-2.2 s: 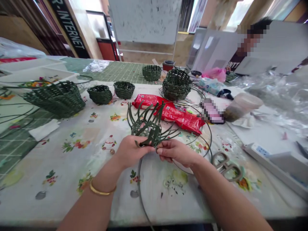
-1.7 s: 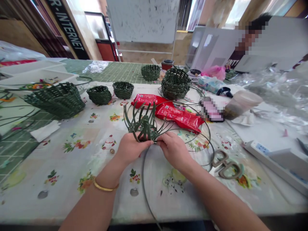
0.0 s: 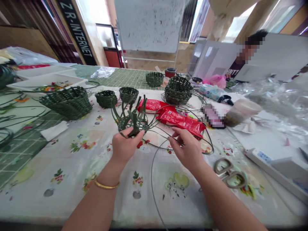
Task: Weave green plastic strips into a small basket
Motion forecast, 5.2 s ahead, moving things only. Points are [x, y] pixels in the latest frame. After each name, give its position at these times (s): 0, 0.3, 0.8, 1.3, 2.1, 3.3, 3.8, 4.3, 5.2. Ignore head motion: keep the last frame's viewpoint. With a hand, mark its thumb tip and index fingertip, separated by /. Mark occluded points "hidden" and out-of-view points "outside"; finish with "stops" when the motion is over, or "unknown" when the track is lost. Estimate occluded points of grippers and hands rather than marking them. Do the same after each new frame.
unfinished green woven basket: [132, 122] [134, 121] [141, 124] [146, 126] [144, 123] [151, 136] [154, 141] [153, 135] [152, 136]
long green plastic strip: [152, 168] [152, 165] [161, 176] [160, 170] [166, 167] [164, 173] [163, 174] [165, 177] [167, 174]
left hand: [142, 131]/[140, 133] [144, 132]/[141, 135] [150, 134]/[147, 135] [152, 142]/[148, 145] [152, 141]/[150, 141] [153, 136]/[148, 141] [155, 144]/[149, 144] [153, 149]/[153, 149] [131, 125]/[131, 128]
right hand: [172, 137]/[172, 129] [166, 147]/[165, 153] [160, 153]/[157, 133] [171, 140]/[167, 124] [169, 142]/[171, 133] [161, 142]/[162, 145] [165, 140]/[170, 153] [162, 150]/[156, 149] [166, 138]/[164, 147]

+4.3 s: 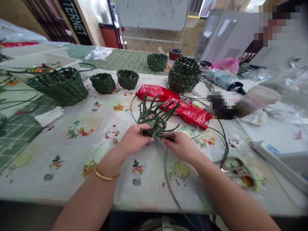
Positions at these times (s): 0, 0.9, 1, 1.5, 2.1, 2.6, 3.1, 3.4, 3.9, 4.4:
unfinished green woven basket: [154, 124] [153, 125] [155, 123] [157, 122] [161, 124] [156, 125] stops
long green plastic strip: [166, 167] [168, 164] [168, 162] [160, 163] [161, 165] [164, 166] [168, 169] stops
left hand: [154, 139]/[154, 138] [129, 111]/[129, 114] [148, 124]/[145, 123] [155, 130]/[154, 114] [151, 127]/[152, 127] [161, 143]/[157, 137] [159, 130]/[156, 128] [155, 125]/[153, 133] [155, 127]/[154, 132] [158, 135]/[154, 133]
right hand: [164, 139]/[157, 138] [169, 127]/[166, 137] [170, 126]/[166, 135] [164, 133]/[166, 146] [160, 136]/[165, 145] [162, 140]/[165, 146] [159, 137]/[167, 148] [159, 140]/[170, 151] [162, 140]/[172, 149] [161, 139]/[167, 148]

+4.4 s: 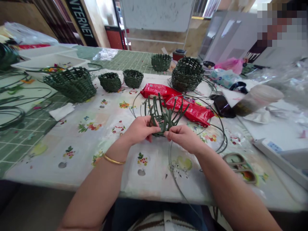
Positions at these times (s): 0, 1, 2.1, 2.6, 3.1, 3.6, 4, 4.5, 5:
unfinished green woven basket: [161, 122] [161, 120] [160, 118] [157, 120] [159, 120] [156, 115] [157, 115] [154, 119] [153, 118]
long green plastic strip: [171, 160] [171, 155] [170, 155] [173, 155] [186, 148] [196, 126] [200, 125] [200, 126] [202, 116]
left hand: [162, 129]/[158, 127] [158, 128]/[154, 129] [161, 129]/[160, 131] [158, 131]/[155, 132] [161, 133]/[158, 134] [158, 126]/[157, 127] [159, 127]/[157, 126] [157, 130]/[157, 131] [157, 130]/[154, 131]
right hand: [164, 133]/[170, 141] [167, 131]/[170, 136] [169, 130]/[168, 132] [171, 128]/[171, 129] [182, 124]/[183, 126] [175, 140]/[176, 147] [174, 120]/[169, 124] [170, 132]/[162, 130] [176, 122]/[176, 125]

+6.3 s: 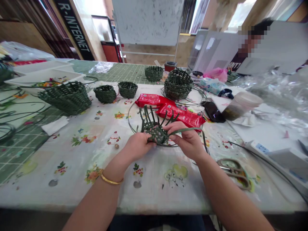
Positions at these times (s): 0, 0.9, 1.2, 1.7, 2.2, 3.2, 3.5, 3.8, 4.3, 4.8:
long green plastic strip: [190, 129] [186, 143] [188, 119] [202, 129] [201, 138] [205, 142] [206, 145] [191, 159] [175, 149] [174, 136]
right hand: [170, 136]/[168, 135] [180, 122]/[181, 126] [183, 120]/[182, 123] [170, 142]/[169, 140] [173, 145]/[174, 147] [163, 141]/[162, 141] [165, 136]/[166, 135] [171, 141]/[172, 141] [172, 138]/[171, 124] [174, 136]/[175, 129]

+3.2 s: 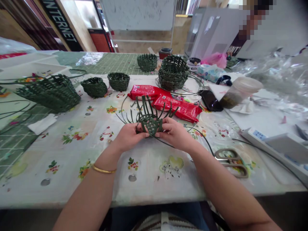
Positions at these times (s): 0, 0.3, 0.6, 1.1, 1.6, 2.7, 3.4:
unfinished green woven basket: [151, 124] [151, 123] [152, 123] [147, 119] [149, 120] [139, 121] [146, 122]
long green plastic strip: [200, 132] [201, 135] [185, 150] [169, 141] [166, 128] [162, 135] [196, 136]
right hand: [157, 134]/[155, 134] [159, 129]/[160, 127] [164, 133]/[166, 133] [165, 130]/[164, 116] [167, 128]/[167, 120] [167, 136]/[162, 130] [155, 135]/[154, 135]

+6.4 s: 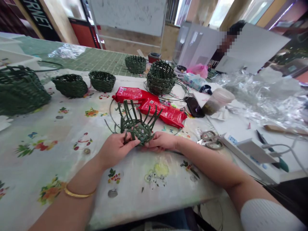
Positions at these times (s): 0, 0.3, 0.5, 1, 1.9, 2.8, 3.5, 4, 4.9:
unfinished green woven basket: [138, 132] [131, 124] [118, 118] [134, 126] [136, 130] [137, 126] [139, 129] [143, 126] [146, 125]
long green plastic strip: [178, 153] [168, 136] [158, 129] [200, 151] [165, 134] [170, 166] [167, 135] [168, 130] [166, 128]
grey-handled scissors: [209, 140] [209, 132] [208, 134] [206, 137] stops
right hand: [145, 145]/[143, 152] [144, 137]/[142, 143] [133, 129]/[135, 136] [139, 140]/[142, 150] [136, 146]/[141, 153] [142, 139]/[151, 144] [138, 143]/[143, 150] [139, 142]/[136, 150] [139, 141]/[143, 154]

